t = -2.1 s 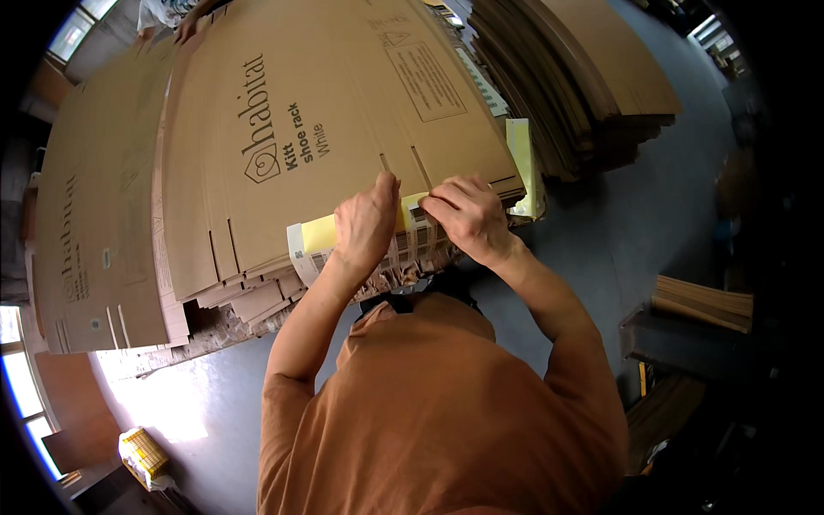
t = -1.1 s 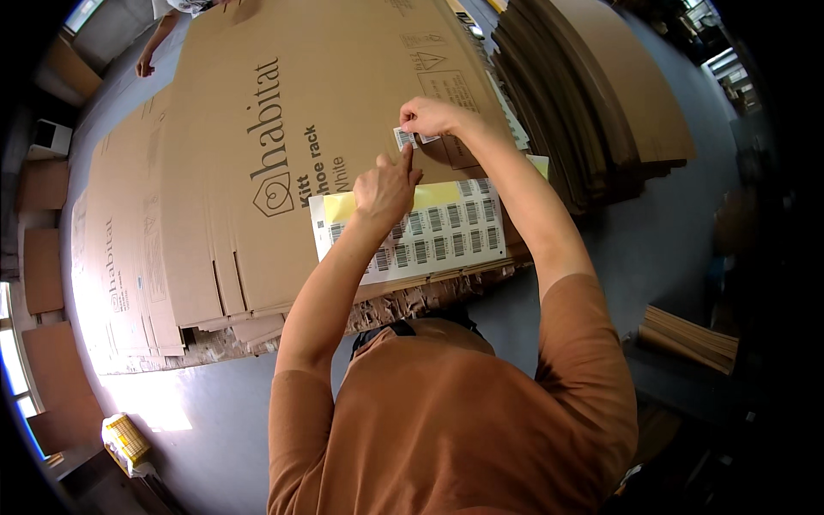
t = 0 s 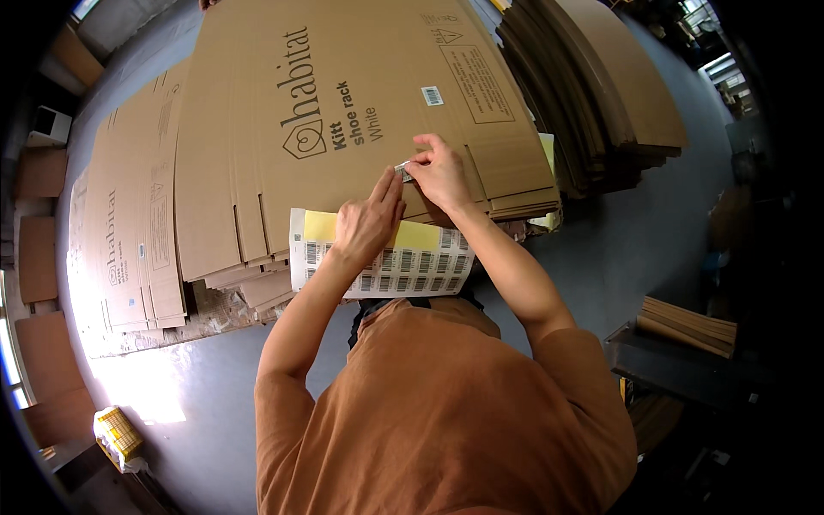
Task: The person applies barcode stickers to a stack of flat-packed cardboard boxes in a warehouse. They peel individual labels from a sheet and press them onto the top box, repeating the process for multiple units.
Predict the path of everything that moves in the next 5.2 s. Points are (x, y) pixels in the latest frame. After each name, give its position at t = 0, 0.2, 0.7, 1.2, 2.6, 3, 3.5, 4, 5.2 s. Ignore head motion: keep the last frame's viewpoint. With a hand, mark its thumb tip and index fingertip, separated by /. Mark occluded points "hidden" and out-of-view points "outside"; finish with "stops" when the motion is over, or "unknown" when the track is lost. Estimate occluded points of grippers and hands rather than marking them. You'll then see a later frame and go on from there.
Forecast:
barcode label sheet with yellow backing: (382, 254) (381, 254) (378, 231) (385, 225) (390, 200) (376, 204) (382, 186) (370, 225) (351, 268)
white barcode sticker: hidden hidden hidden (451, 202) (446, 167) (464, 84) (434, 103) (440, 99) (440, 99)
white barcode sticker: hidden hidden hidden hidden hidden (488, 105) (462, 105) (455, 99) (403, 185)
left hand: (399, 204)/(397, 175) (398, 200)/(395, 176) (398, 186)/(394, 179) (430, 190)/(413, 198) (426, 152)/(408, 160) (415, 156)/(399, 161) (445, 144)/(433, 114) (435, 189)/(430, 163) (399, 212)/(389, 186)
right hand: (408, 162)/(416, 140) (408, 159)/(420, 139) (449, 212)/(448, 200) (459, 200)/(460, 187) (461, 159)/(462, 151) (474, 83)/(472, 86) (435, 97)/(436, 98) (457, 89)/(467, 75) (422, 178)/(428, 160)

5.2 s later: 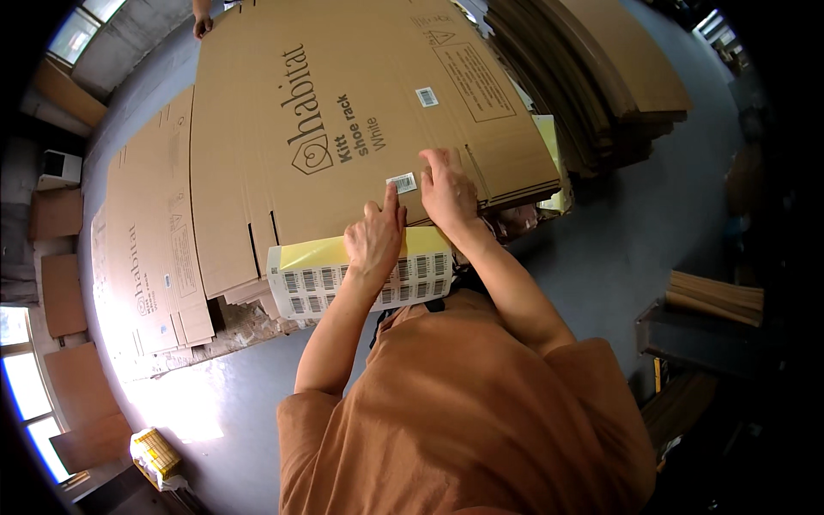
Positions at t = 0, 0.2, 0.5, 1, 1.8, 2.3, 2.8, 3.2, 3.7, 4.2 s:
barcode label sheet with yellow backing: (360, 270) (364, 271) (371, 269) (432, 224) (467, 216) (478, 211) (488, 195) (494, 190) (495, 189) (484, 192)
white barcode sticker: hidden hidden hidden hidden hidden hidden (430, 179) (437, 167) (440, 164) (446, 90)
left hand: (402, 211)/(389, 187) (396, 208)/(385, 188) (356, 198)/(350, 192) (321, 200)/(293, 181) (386, 237)/(376, 205) (409, 195)/(409, 197) (405, 168)/(411, 191) (413, 158)/(417, 181) (417, 155)/(420, 174) (409, 161)/(405, 175)
right hand: (419, 176)/(423, 157) (413, 198)/(411, 172) (441, 238)/(437, 171) (494, 222)/(488, 162) (552, 213)/(551, 177) (550, 189)/(555, 167) (439, 174)/(437, 166) (447, 165)/(443, 157) (440, 165)/(438, 157) (445, 89)/(429, 56)

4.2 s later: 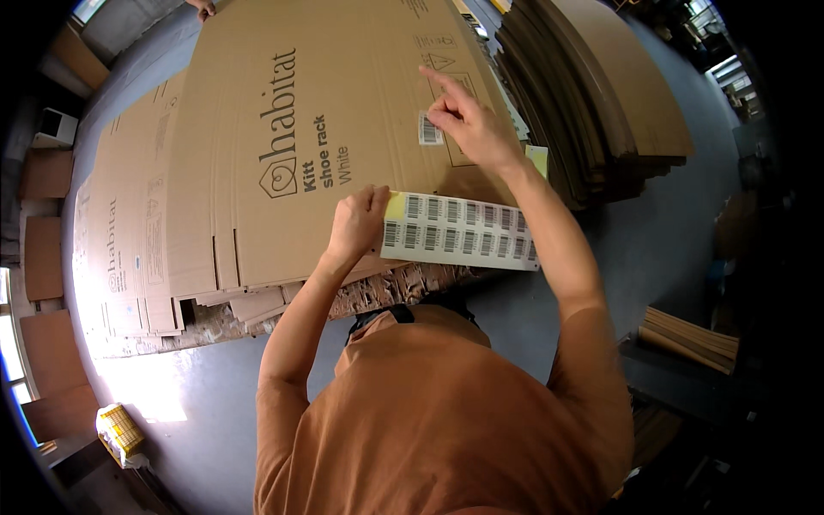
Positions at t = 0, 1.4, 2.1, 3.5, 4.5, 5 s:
barcode label sheet with yellow backing: (458, 230) (461, 238) (462, 232) (446, 256) (402, 287) (405, 280)
white barcode sticker: (430, 129) (420, 114) (409, 139) stops
white barcode sticker: (413, 206) (433, 212) (444, 200) (403, 236) (364, 216) (360, 222)
left hand: (385, 190)/(380, 202) (407, 195)/(402, 198) (424, 180)/(414, 178) (379, 204)/(373, 221) (378, 250)/(370, 241) (328, 238)/(333, 248)
right hand: (432, 122)/(421, 83) (425, 112)/(422, 84) (409, 136)/(399, 107) (409, 225)/(410, 220) (375, 204)/(380, 211) (412, 267)/(410, 249)

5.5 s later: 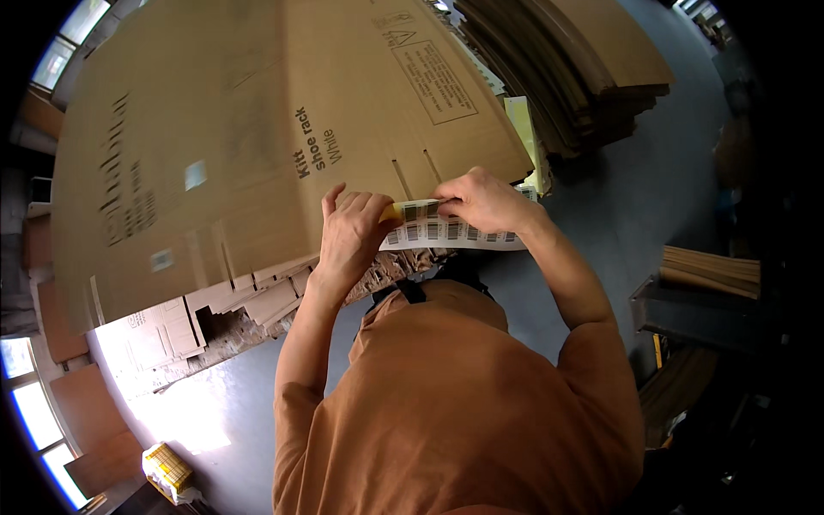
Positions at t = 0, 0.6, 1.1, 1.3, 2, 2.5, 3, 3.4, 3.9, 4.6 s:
barcode label sheet with yellow backing: (451, 224) (442, 211) (439, 208) (437, 206) (430, 196) (430, 195) (434, 207) (433, 180) (436, 163) (435, 197)
white barcode sticker: hidden hidden hidden hidden (405, 176) (406, 173) (378, 107) (398, 98) (397, 103) (394, 96)
white barcode sticker: (394, 214) (409, 204) (400, 198) (398, 195) (390, 188) (391, 186) (396, 196) (411, 165) (421, 148) (395, 183)
left hand: (396, 220)/(387, 201) (396, 208)/(390, 202) (387, 194)/(386, 204) (387, 192)/(385, 202) (375, 183)/(373, 198) (377, 182)/(375, 194) (400, 189)/(390, 191) (401, 160)/(393, 157) (411, 142)/(403, 140) (394, 186)/(386, 192)
right hand: (440, 211)/(435, 203) (418, 191)/(415, 185) (418, 187)/(406, 179) (415, 186)/(406, 177) (416, 173)/(410, 159) (419, 168)/(414, 159) (389, 93)/(390, 94) (396, 88)/(397, 92) (388, 92)/(398, 83) (405, 182)/(402, 177)

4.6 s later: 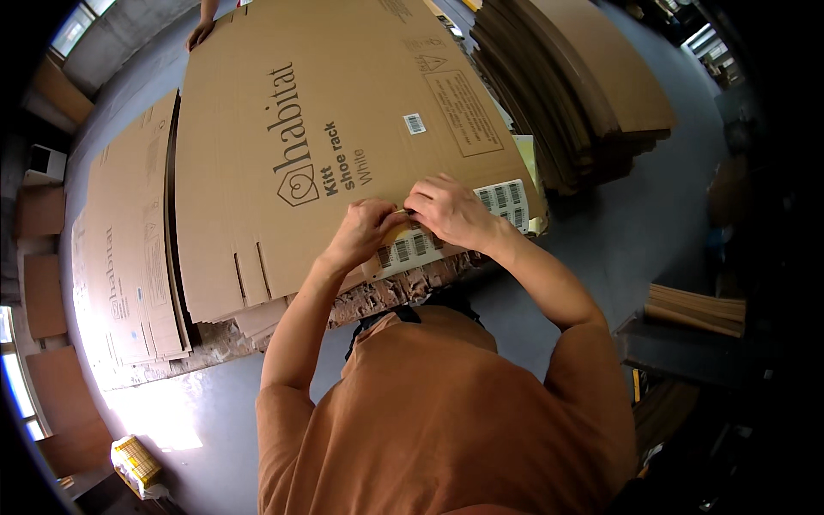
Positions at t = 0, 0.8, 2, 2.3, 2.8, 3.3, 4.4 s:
barcode label sheet with yellow backing: (444, 232) (434, 260) (415, 270) (422, 271) (427, 261) (414, 240) (416, 234)
white barcode sticker: (407, 214) (435, 190) (384, 215) (383, 219) (383, 219) hidden hidden
white barcode sticker: hidden hidden hidden (429, 255) (430, 241) (431, 134) (412, 130)
left hand: (404, 217)/(395, 221) (407, 260)/(399, 252) (392, 262)/(384, 256) (376, 257)/(371, 249) (420, 236)/(408, 240) (410, 205)/(392, 212) (402, 193)/(388, 203)
right hand: (417, 214)/(415, 209) (447, 187)/(445, 189) (410, 197)/(418, 189) (445, 255)/(443, 246) (441, 233)/(440, 227) (439, 121)/(439, 124) (436, 200)/(433, 193)

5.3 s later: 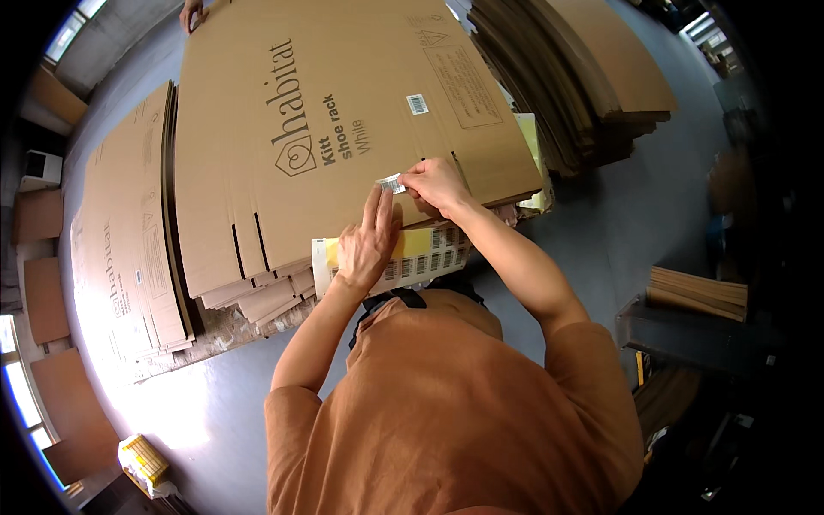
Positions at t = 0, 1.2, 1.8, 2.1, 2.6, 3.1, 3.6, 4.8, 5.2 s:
barcode label sheet with yellow backing: (391, 257) (403, 256) (429, 253) (437, 268) (440, 228) (429, 259) (407, 251) (393, 254) (404, 272)
white barcode sticker: hidden hidden hidden hidden hidden (454, 230) (446, 224) (496, 103) hidden
left hand: (399, 221)/(385, 195) (497, 216)/(491, 208) (500, 212)/(490, 208) (513, 237)/(501, 234) (448, 185)/(431, 193) (397, 217)/(370, 237) (426, 206)/(420, 208) (400, 207)/(394, 206) (419, 228)/(412, 227)
right hand: (401, 178)/(404, 185) (398, 147)/(401, 150) (476, 178)/(475, 176) (501, 457)/(491, 462) (532, 359)/(532, 364) (468, 241)/(459, 220) (450, 218)/(444, 204) (511, 104)/(507, 93) (484, 130)/(508, 93)

